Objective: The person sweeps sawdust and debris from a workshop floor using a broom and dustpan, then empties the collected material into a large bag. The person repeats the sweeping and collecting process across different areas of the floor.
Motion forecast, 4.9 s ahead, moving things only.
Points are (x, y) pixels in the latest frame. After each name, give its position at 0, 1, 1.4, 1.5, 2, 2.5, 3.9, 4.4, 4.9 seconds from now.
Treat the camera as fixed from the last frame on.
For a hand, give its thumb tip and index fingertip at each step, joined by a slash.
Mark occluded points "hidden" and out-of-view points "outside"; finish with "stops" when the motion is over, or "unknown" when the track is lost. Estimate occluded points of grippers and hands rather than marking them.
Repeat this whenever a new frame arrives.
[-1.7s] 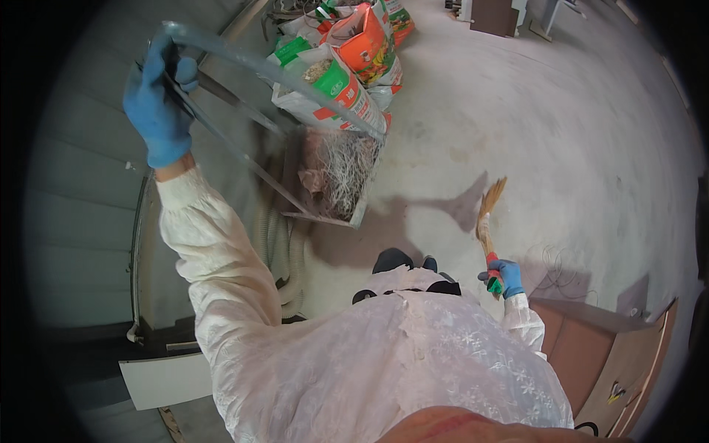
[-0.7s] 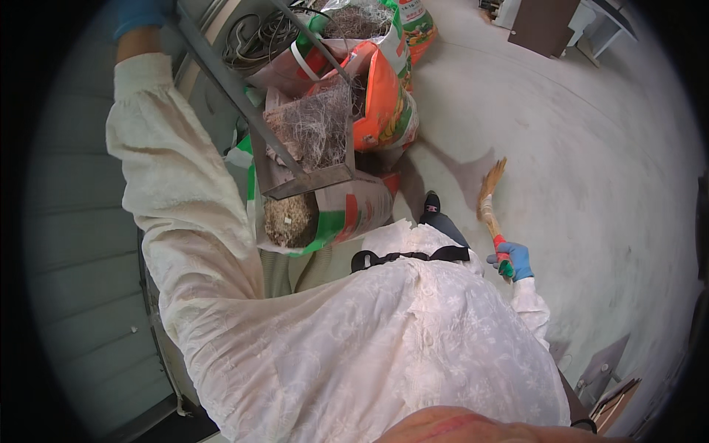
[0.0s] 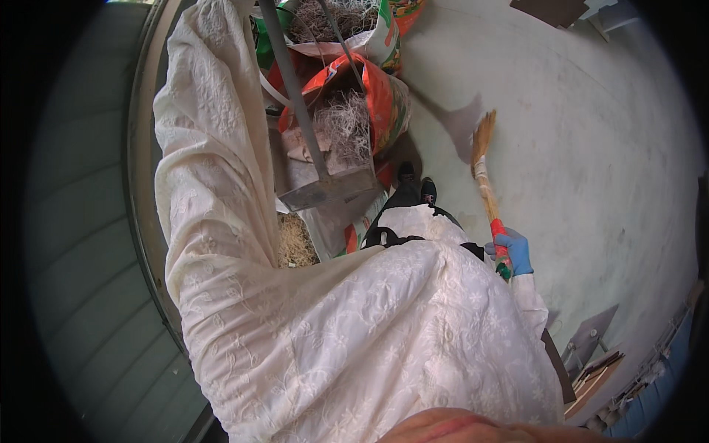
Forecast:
straw broom with red grip: (485, 190) (485, 180) (499, 191) (506, 193) (504, 234) (464, 254) (426, 407) (402, 421) (402, 423)
long-handled metal dustpan: (321, 155) (315, 155) (345, 82) (396, 67) (550, 100) (588, 194) (496, 381) (462, 407) (454, 411)
right hand: (498, 239)/(496, 232) (494, 225)/(490, 221) (493, 234)/(491, 230) (490, 233)/(489, 229) (470, 231)/(466, 230) (457, 234)/(453, 229) (423, 402)/(424, 395) (404, 421)/(403, 420) (398, 426)/(400, 426)

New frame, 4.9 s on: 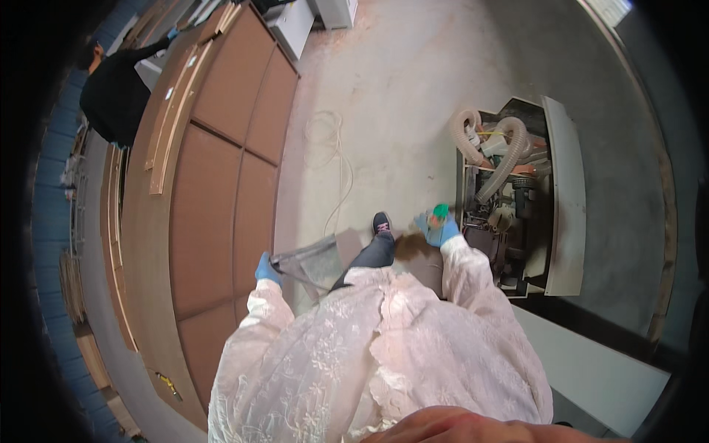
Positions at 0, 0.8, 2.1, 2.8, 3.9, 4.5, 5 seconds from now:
straw broom with red grip: (430, 233) (408, 64) (395, 27) (373, 37) (354, 19) (331, 20) (383, 16)
long-handled metal dustpan: (315, 268) (326, 151) (319, 99) (341, 74) (328, 65) (343, 58) (338, 50)
left hand: (261, 250)/(270, 253) (285, 186)/(290, 190) (292, 124)/(294, 129) (300, 89)/(305, 94) (308, 71)/(311, 77) (315, 60)/(319, 61) (308, 55)/(312, 57)
right hand: (437, 209)/(432, 212) (424, 80)/(423, 85) (414, 28)/(415, 33) (406, 35)/(405, 39) (385, 17)/(387, 22) (350, 19)/(352, 24) (404, 15)/(408, 23)

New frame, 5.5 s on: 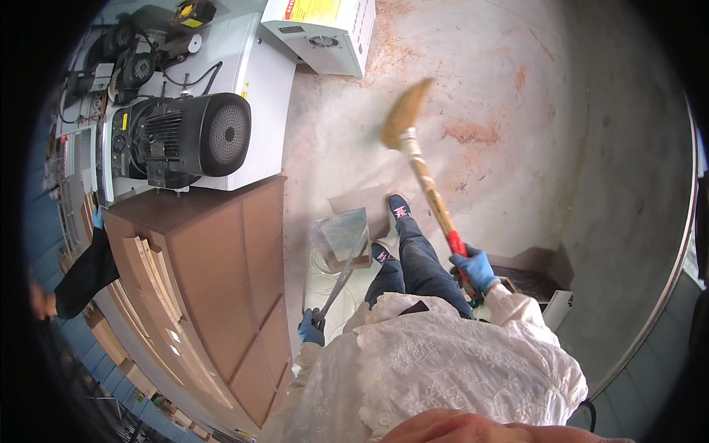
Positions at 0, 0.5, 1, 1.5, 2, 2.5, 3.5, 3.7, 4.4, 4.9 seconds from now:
straw broom with red grip: (422, 175) (370, 147) (507, 172) (441, 265) (515, 222) (590, 195) (563, 233) (588, 235) (488, 191) (436, 168)
long-handled metal dustpan: (341, 240) (348, 238) (352, 227) (332, 233) (348, 260) (402, 244) (377, 240) (388, 237) (396, 230) (390, 231)
left hand: (308, 310)/(309, 309) (312, 305)/(316, 307) (307, 289)/(311, 292) (290, 295)/(291, 291) (321, 311)/(325, 312) (354, 312)/(358, 313) (352, 295)/(353, 297) (352, 298)/(351, 299) (388, 286)/(388, 289) (386, 280)/(379, 283)
right hand: (451, 255)/(451, 249) (404, 179)/(406, 176) (501, 220)/(503, 217) (468, 311)/(468, 302) (536, 246)/(539, 247) (584, 236)/(586, 235) (573, 271)/(573, 273) (583, 275)/(583, 277) (529, 251)/(524, 240) (481, 189)/(486, 194)

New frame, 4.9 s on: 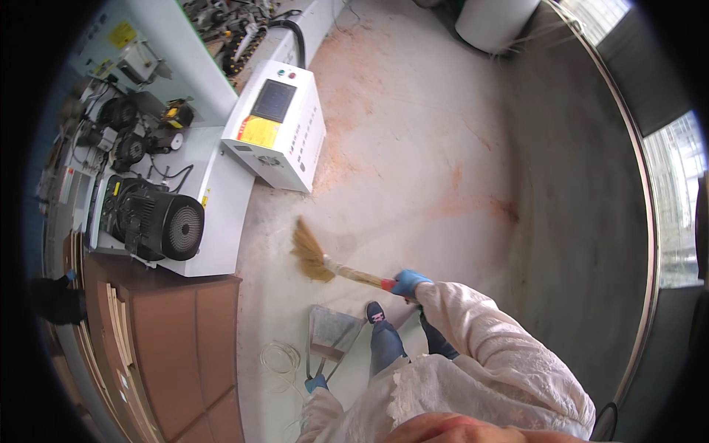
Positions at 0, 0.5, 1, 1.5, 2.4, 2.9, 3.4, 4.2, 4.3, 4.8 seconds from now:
straw broom with red grip: (349, 272) (478, 227) (518, 216) (398, 212) (399, 145) (424, 106) (352, 75) (402, 97) (404, 96) (376, 101)
left hand: (320, 375)/(315, 379) (340, 369)/(336, 377) (433, 261)/(418, 265) (424, 218)/(426, 223) (416, 162)/(413, 167) (445, 129)/(436, 129) (365, 93)/(358, 94) (423, 116)/(415, 120) (427, 115)/(416, 120) (390, 125)/(387, 129)
right hand: (392, 287)/(400, 292) (506, 252)/(512, 259) (533, 250)/(531, 251) (468, 225)/(458, 222) (434, 151)/(428, 156) (456, 130)/(449, 134) (373, 93)/(369, 97) (424, 106)/(424, 112) (428, 107)/(428, 113) (395, 115)/(391, 121)

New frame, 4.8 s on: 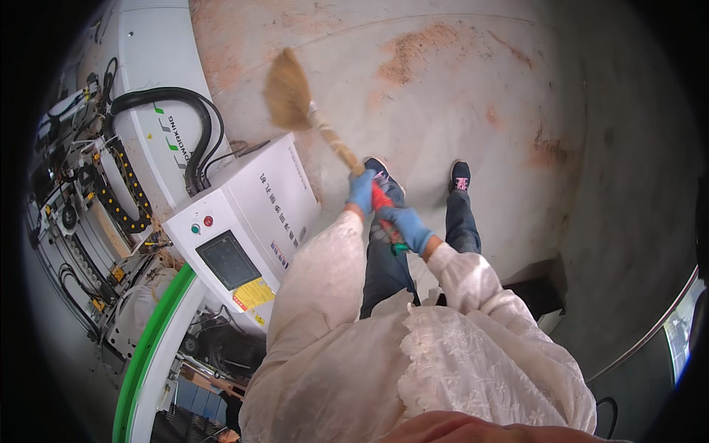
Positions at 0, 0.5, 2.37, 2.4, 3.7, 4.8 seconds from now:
straw broom with red grip: (335, 142) (516, 174) (282, 108) (274, 110) (477, 47) (265, 2)
left hand: (376, 171)/(374, 171) (517, 223)/(510, 214) (358, 128)/(345, 132) (345, 124)/(333, 129) (497, 135)/(472, 111) (307, 29)/(303, 32)
right hand: (382, 212)/(379, 212) (504, 273)/(498, 272) (386, 152)/(383, 137) (373, 143)/(370, 129) (486, 169)/(491, 166) (297, 33)/(309, 34)

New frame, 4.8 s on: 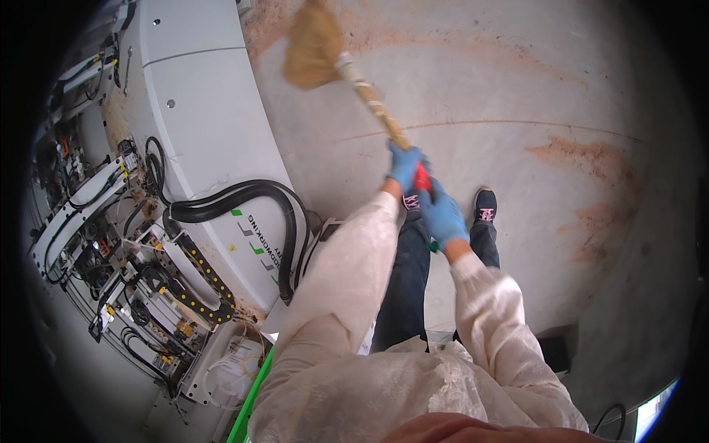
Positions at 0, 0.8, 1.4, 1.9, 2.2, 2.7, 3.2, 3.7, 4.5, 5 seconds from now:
straw broom with red grip: (370, 97) (453, 123) (276, 53) (436, 27) (447, 9) outside outside outside outside outside
left hand: (421, 152)/(413, 148) (492, 236)/(465, 210) (325, 58)/(321, 64) (457, 109)/(432, 81) (504, 122)/(472, 98) (369, 6)/(366, 13) outside outside outside outside
right hand: (425, 192)/(432, 182) (495, 303)/(499, 282) (323, 59)/(331, 56) (420, 143)/(432, 143) (495, 188)/(501, 171) outside outside outside outside outside

